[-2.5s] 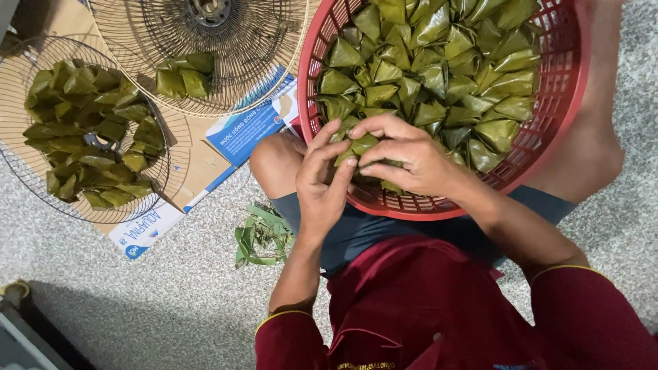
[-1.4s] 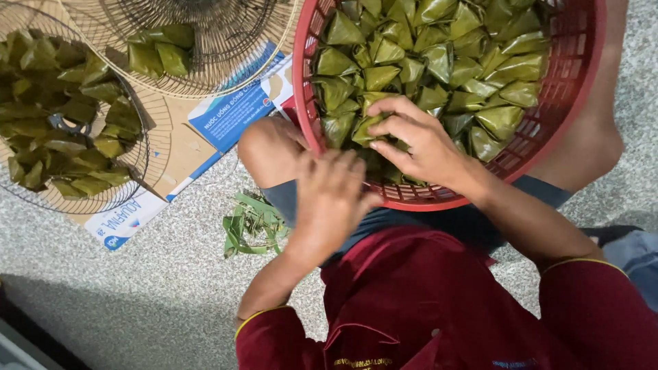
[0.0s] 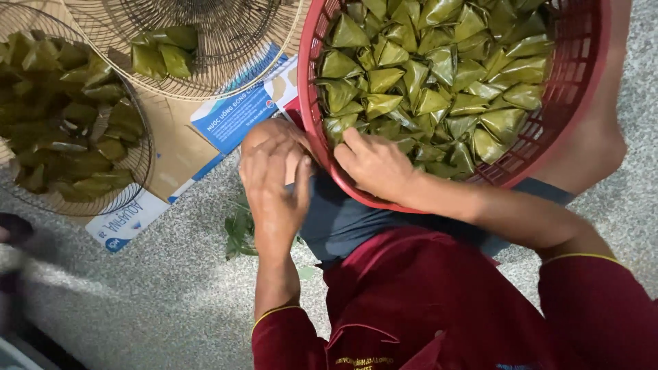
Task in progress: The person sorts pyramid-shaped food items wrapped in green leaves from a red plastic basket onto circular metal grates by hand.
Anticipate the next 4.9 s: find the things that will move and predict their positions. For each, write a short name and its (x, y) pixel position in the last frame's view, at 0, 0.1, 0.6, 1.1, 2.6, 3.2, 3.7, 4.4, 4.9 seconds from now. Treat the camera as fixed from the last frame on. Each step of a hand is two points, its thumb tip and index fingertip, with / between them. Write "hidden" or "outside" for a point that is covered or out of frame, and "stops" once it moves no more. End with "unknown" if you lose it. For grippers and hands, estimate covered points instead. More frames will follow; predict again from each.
green leaf-wrapped pyramid dumpling: (148, 61) (148, 61) (148, 61) (146, 55) (398, 166) (440, 108) (375, 61) (368, 75) (369, 77)
left hand: (309, 158)/(297, 141) (299, 152)/(287, 137) (275, 146)/(264, 133) (161, 76)/(137, 39) (392, 174)/(365, 165) (326, 181)/(308, 177) (302, 172)/(290, 165) (291, 165)/(281, 159) (184, 70)/(162, 57)
right hand: (344, 153)/(350, 154) (349, 157)/(351, 155) (374, 157)/(354, 151) (366, 159)/(349, 151) (391, 185)/(393, 143) (431, 121)/(428, 107) (383, 81)/(368, 75) (378, 88)/(361, 68) (373, 86)/(364, 74)

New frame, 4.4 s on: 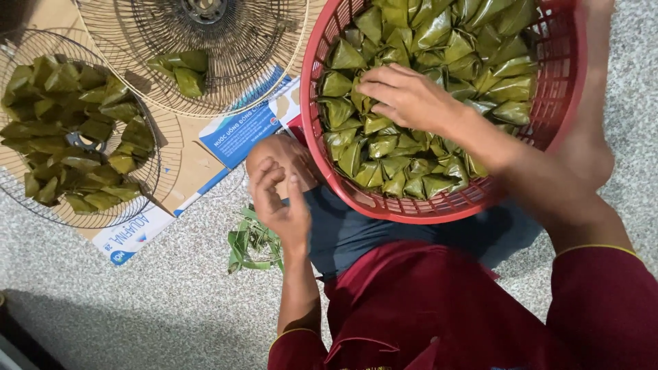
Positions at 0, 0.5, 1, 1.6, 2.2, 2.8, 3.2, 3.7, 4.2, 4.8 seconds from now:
green leaf-wrapped pyramid dumpling: (189, 82) (189, 82) (176, 74) (353, 183) (381, 181) (408, 187) (416, 187) (411, 170) (358, 32) (367, 32)
green leaf-wrapped pyramid dumpling: (193, 61) (193, 61) (193, 61) (193, 61) (193, 61) (193, 61) (193, 61) (193, 61) (193, 61) (192, 74)
left hand: (294, 175)/(285, 169) (195, 89)/(174, 77) (197, 83)/(165, 70) (320, 181)/(326, 156) (372, 195)/(352, 159) (382, 190)/(377, 167) (375, 183)/(382, 175) (386, 178)/(387, 164) (301, 176)/(299, 171) (202, 86)/(183, 68)
right hand: (375, 104)/(359, 86) (370, 102)/(361, 92) (416, 124)/(415, 100) (362, 185)/(339, 151) (378, 197)/(378, 163) (390, 209)/(382, 162) (391, 201)/(385, 165) (397, 174)/(392, 160) (357, 47)/(353, 25) (368, 51)/(353, 13)

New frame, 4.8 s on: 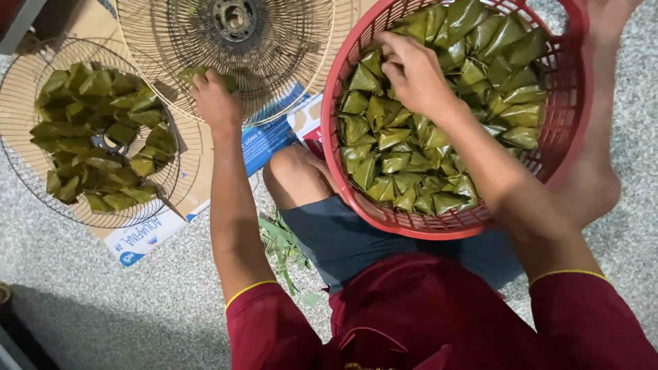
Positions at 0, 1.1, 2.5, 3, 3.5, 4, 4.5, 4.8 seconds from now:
green leaf-wrapped pyramid dumpling: (223, 82) (398, 177) (410, 64) (415, 41) (403, 39) hidden hidden hidden
green leaf-wrapped pyramid dumpling: (192, 75) (192, 75) (192, 75) (192, 75) (192, 75) (205, 82) (378, 195) (404, 199)
left hand: (229, 95)/(214, 77) (383, 180)/(372, 166) (342, 176)/(338, 166) (328, 179)/(325, 173) (228, 107)/(210, 97) (201, 75)/(201, 78) (366, 207)/(348, 186) (388, 204)/(373, 181)
right hand: (388, 68)/(377, 34) (392, 184)/(397, 156) (400, 71)/(410, 54) (392, 62)/(397, 34) (386, 50)/(392, 37) (457, 101)/(466, 79) (380, 208)/(382, 168) (399, 212)/(394, 190)

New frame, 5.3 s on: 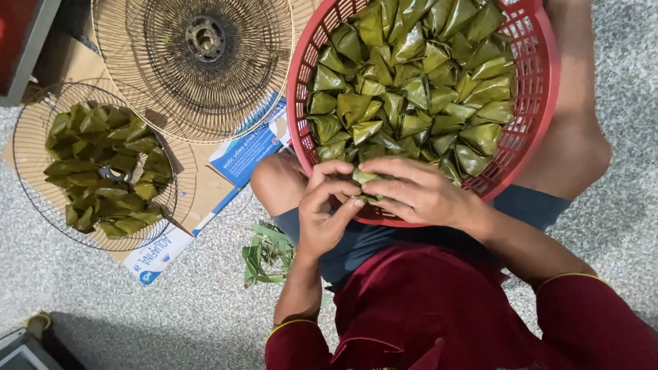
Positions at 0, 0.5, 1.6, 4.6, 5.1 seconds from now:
green leaf-wrapped pyramid dumpling: (365, 180) (389, 192) (371, 65) hidden hidden
left hand: (361, 196)/(359, 190) (376, 192)/(364, 173) (237, 190)/(227, 186) outside unknown
right hand: (375, 197)/(361, 186) (391, 210)/(381, 203) (381, 76)/(376, 58) unknown

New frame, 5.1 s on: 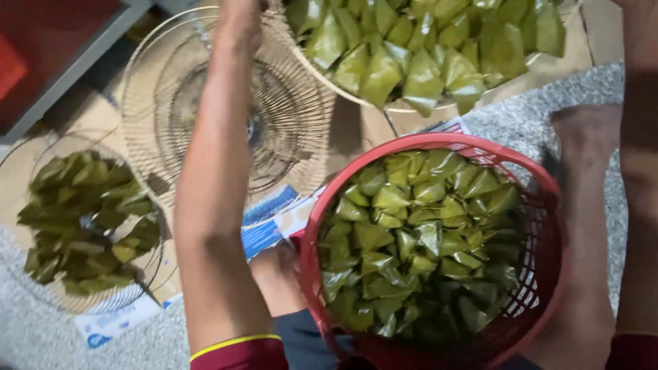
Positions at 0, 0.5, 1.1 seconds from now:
round cream wire grate full of dumplings: (364, 78) (215, 112) (230, 124)

